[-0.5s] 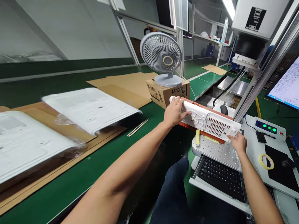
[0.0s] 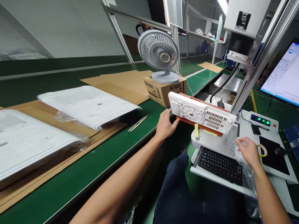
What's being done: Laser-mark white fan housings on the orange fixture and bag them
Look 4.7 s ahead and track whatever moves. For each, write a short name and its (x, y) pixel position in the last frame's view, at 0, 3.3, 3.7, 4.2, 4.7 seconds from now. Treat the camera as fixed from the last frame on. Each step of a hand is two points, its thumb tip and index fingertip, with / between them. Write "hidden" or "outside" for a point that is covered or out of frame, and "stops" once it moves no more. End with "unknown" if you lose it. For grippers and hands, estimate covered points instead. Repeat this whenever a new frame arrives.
clear plastic bag: (249, 180) (207, 185) (211, 181) (226, 174) (221, 172)
left hand: (179, 120)/(172, 110) (202, 174)/(201, 159) (213, 183)/(213, 165) (210, 184)/(214, 175) (215, 179)/(217, 167)

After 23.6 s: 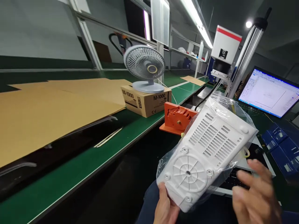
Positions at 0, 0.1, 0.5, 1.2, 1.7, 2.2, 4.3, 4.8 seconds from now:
white plastic fan housing: (206, 154) (206, 153) (228, 156) (218, 192) (213, 184) (199, 199) hidden (213, 153)
clear plastic bag: (208, 151) (208, 149) (230, 152) (219, 183) (208, 180) (194, 192) hidden (260, 174)
left hand: (165, 181)/(172, 175) (165, 180)/(171, 174) (193, 182)/(201, 180) (190, 144)/(194, 143) (196, 173)/(201, 159) (185, 201)/(188, 202) unknown
right hand: (232, 187)/(232, 187) (236, 177)/(249, 170) (228, 171)/(228, 161) (227, 204)/(225, 198) (221, 207)/(218, 199) outside/(207, 203) unknown

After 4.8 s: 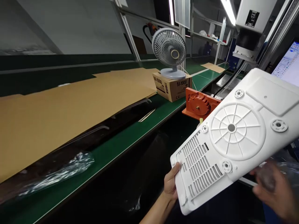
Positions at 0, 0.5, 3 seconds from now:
white plastic fan housing: (229, 140) (242, 136) hidden
clear plastic bag: (285, 173) (285, 195) hidden
left hand: (180, 163)/(199, 156) (202, 168)/(205, 161) unknown
right hand: (253, 183)/(254, 165) (235, 177)/(238, 174) unknown

